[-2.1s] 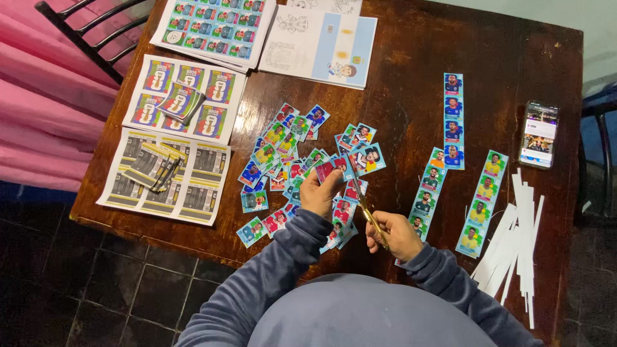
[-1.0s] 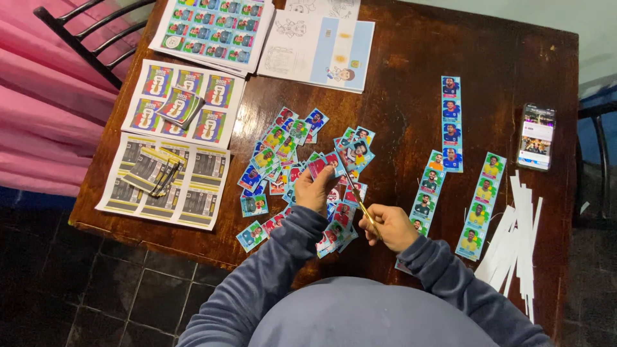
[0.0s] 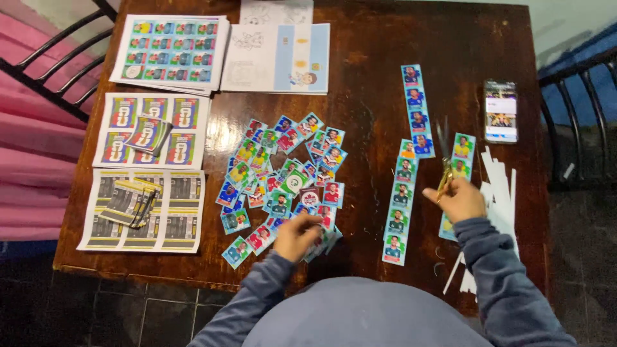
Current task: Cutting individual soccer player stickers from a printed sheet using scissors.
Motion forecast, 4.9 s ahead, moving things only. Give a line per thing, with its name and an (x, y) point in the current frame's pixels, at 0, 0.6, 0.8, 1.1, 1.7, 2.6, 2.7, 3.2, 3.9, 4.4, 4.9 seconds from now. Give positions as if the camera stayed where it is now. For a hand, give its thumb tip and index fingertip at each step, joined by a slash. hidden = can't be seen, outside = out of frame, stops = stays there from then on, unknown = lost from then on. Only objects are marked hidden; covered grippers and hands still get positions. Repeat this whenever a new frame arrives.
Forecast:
gold-handled scissors: (446, 166) (429, 200) (427, 208) (429, 213) (434, 217) (472, 215) (505, 201) (437, 145) (400, 171) (373, 147) (373, 225)
sticker strip of dark green jersey players: (399, 210) (415, 219) (424, 213) (428, 220) (435, 223) (458, 226) (462, 231) (330, 226) (273, 164) (316, 142) (282, 169)
sticker strip with orange jersey player: (404, 178) (407, 180) (409, 189) stops
left hand: (317, 228)/(318, 219) (382, 237)/(379, 220) (383, 243)/(381, 231) (386, 244)/(384, 230) (375, 249)/(374, 238) (409, 226)/(412, 211) (393, 229)/(399, 216) (309, 218)/(323, 201) (310, 173)/(312, 169) (334, 186)/(310, 151) (329, 198)/(310, 154)
right hand: (427, 192)/(448, 195) (404, 224)/(416, 228) (407, 232)/(425, 230) (426, 239)/(449, 229) (427, 248)/(454, 234) (439, 238)/(452, 234) (462, 217)/(478, 216) (398, 181)/(410, 175) (384, 209)/(386, 203) (356, 192)/(361, 186) (391, 279)/(386, 265)

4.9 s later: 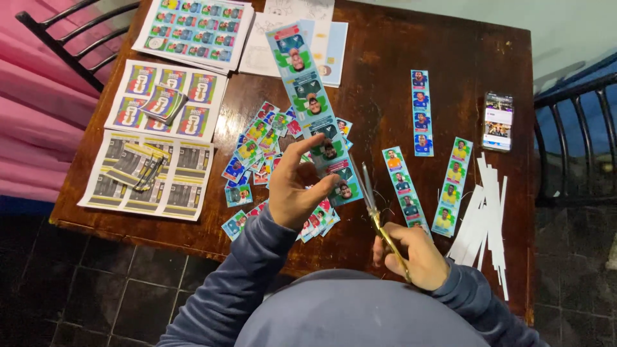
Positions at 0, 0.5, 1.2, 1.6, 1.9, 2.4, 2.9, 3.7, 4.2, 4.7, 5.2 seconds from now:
gold-handled scissors: (373, 212) (371, 219) (368, 217) (368, 218) (369, 217) (369, 218) (372, 226) (379, 233) (379, 231) (369, 220) (380, 228)
sticker strip of dark green jersey players: (315, 116) (317, 118) (314, 118) (312, 119) (314, 118) (311, 121) (315, 139) (338, 159) (338, 161) (332, 166) (354, 190)
left hand: (336, 178)/(323, 135) (338, 191)/(325, 147) (338, 192)/(323, 149) (337, 192)/(322, 148) (339, 192)/(325, 148) (339, 194)/(322, 148) (328, 184)/(319, 152) (346, 204)/(338, 168) (345, 205)/(338, 168) (326, 185)/(328, 159) (345, 202)/(342, 169)
right hand: (386, 261)/(381, 253) (386, 271)/(380, 257) (381, 270)/(380, 261) (378, 271)/(381, 261) (377, 269)/(382, 261) (373, 267)/(380, 263) (382, 268)/(380, 264) (379, 262)/(382, 260) (372, 260)/(385, 260) (370, 261)/(379, 263) (376, 250)/(367, 245)

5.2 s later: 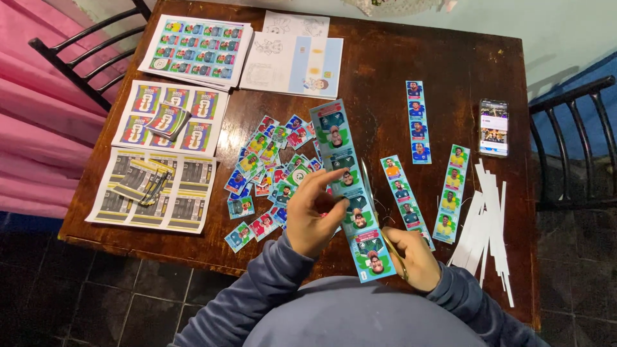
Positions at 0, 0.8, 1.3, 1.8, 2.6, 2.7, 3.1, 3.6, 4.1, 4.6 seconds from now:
gold-handled scissors: (380, 229) (379, 225) (379, 225) (380, 223) (382, 219) (382, 219) (382, 214) (382, 210) (383, 213) (467, 176)
sticker strip of dark green jersey players: (352, 191) (354, 194) (354, 196) (356, 199) (362, 202) (362, 202) (363, 201) (362, 202) (364, 207) (367, 206)
left hand: (343, 203)/(340, 171) (347, 207)/(345, 175) (347, 209)/(345, 176) (349, 211)/(347, 176) (354, 213)/(353, 180) (355, 213)/(354, 179) (355, 213)/(354, 179) (356, 213)/(354, 179) (359, 218)/(359, 184) (360, 218)/(361, 184)
right hand: (377, 251)/(368, 246) (371, 253)/(377, 253) (374, 252)/(369, 247) (370, 252)/(373, 248) (376, 247)/(369, 241) (372, 247)/(370, 241) (373, 246)/(378, 247) (375, 247)/(373, 242) (373, 243)/(373, 241) (474, 201)/(431, 199)

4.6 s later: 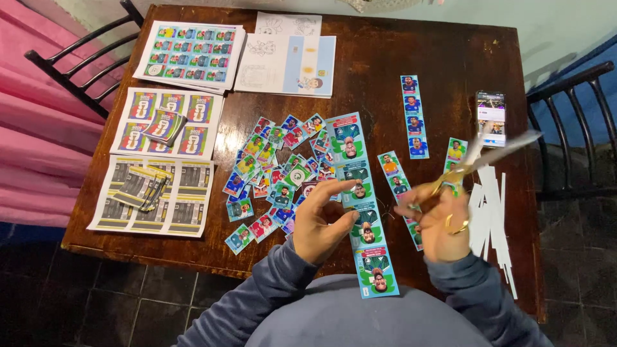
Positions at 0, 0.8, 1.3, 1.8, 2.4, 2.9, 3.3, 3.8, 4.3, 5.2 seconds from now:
gold-handled scissors: (461, 171) (438, 214) (362, 198) (428, 194) (521, 161) (343, 139) (334, 211) (313, 201) stops
sticker strip of dark green jersey players: (362, 204) (257, 171) (227, 184) (237, 182) (235, 190) (263, 197) (243, 189) (266, 188) stops
left hand: (355, 217)/(355, 182) (264, 179)/(263, 175) (242, 189)/(245, 187) (249, 187)/(250, 183) (252, 193)/(253, 189) (280, 199)/(280, 188) (262, 184)/(264, 178) (284, 184)/(288, 179) (288, 187)/(296, 184) (288, 188)/(295, 184)
right hand: (468, 195)/(427, 194) (421, 222)/(429, 217) (373, 213)/(380, 207) (417, 207)/(425, 207) (492, 182)/(499, 190) (328, 180)/(339, 174) (343, 237)/(347, 238) (324, 227)/(323, 231) (325, 228)/(326, 231) (325, 228)/(329, 234)

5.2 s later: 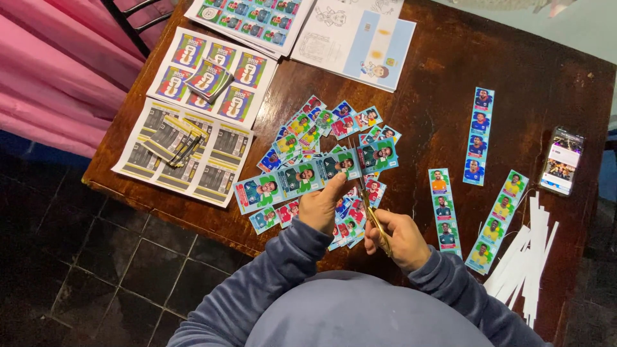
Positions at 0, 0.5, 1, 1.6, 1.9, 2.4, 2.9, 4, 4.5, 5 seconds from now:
gold-handled scissors: (365, 197) (365, 197) (365, 198) (355, 184) (356, 185) (359, 203) (359, 205) (439, 228) (577, 292) (511, 213)
sticker strip of dark green jersey players: (316, 175) (316, 176) (314, 175) (293, 164) (288, 169) (287, 185) (285, 188) (378, 186) (479, 218) (407, 213)
left hand: (338, 178)/(344, 174) (337, 177)/(346, 176) (337, 176)/(344, 175) (329, 160)/(333, 155) (327, 162)/(333, 159) (330, 179)/(337, 172) (329, 182)/(333, 173) (427, 199)/(437, 189) (530, 253)/(538, 241) (420, 231)/(425, 220)
right hand: (370, 230)/(368, 235) (368, 227)/(368, 235) (367, 227)/(367, 235) (355, 208)/(358, 214) (361, 213)/(360, 219) (365, 238)/(363, 238) (364, 243)/(365, 242) (423, 269)/(428, 272) (528, 305)/(521, 305) (459, 237)/(469, 231)

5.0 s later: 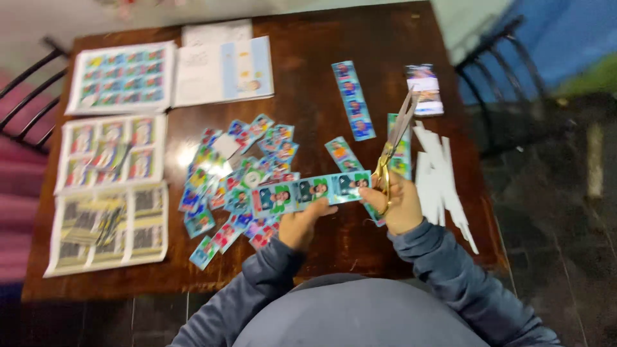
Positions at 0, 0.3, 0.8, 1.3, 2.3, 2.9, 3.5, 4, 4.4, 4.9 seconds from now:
gold-handled scissors: (388, 154) (328, 174) (291, 204) (295, 200) (295, 201) (295, 202) (299, 155) (323, 186) (290, 205) (292, 203)
sticker strip of dark green jersey players: (312, 192) (255, 198) (251, 189) (260, 184) (258, 185) (253, 188) (262, 197) (264, 174) (269, 176) (272, 178)
dark green jersey player sticker: hidden hidden hidden hidden hidden (285, 162) (274, 155) hidden hidden hidden
left hand: (327, 202)/(329, 191) (262, 205)/(258, 193) (255, 194)/(258, 186) (262, 190)/(267, 184) (262, 192)/(265, 187) (261, 193)/(262, 184) (277, 196)/(278, 188) (256, 188)/(257, 182) (260, 190)/(261, 185) (263, 191)/(264, 186)
right hand: (362, 192)/(367, 184) (328, 205)/(329, 208) (300, 231)/(306, 235) (304, 226)/(310, 232) (304, 228)/(311, 232) (306, 230)/(313, 233) (299, 195)/(301, 193) (328, 216)/(330, 215) (303, 234)/(309, 233) (307, 230)/(311, 234)

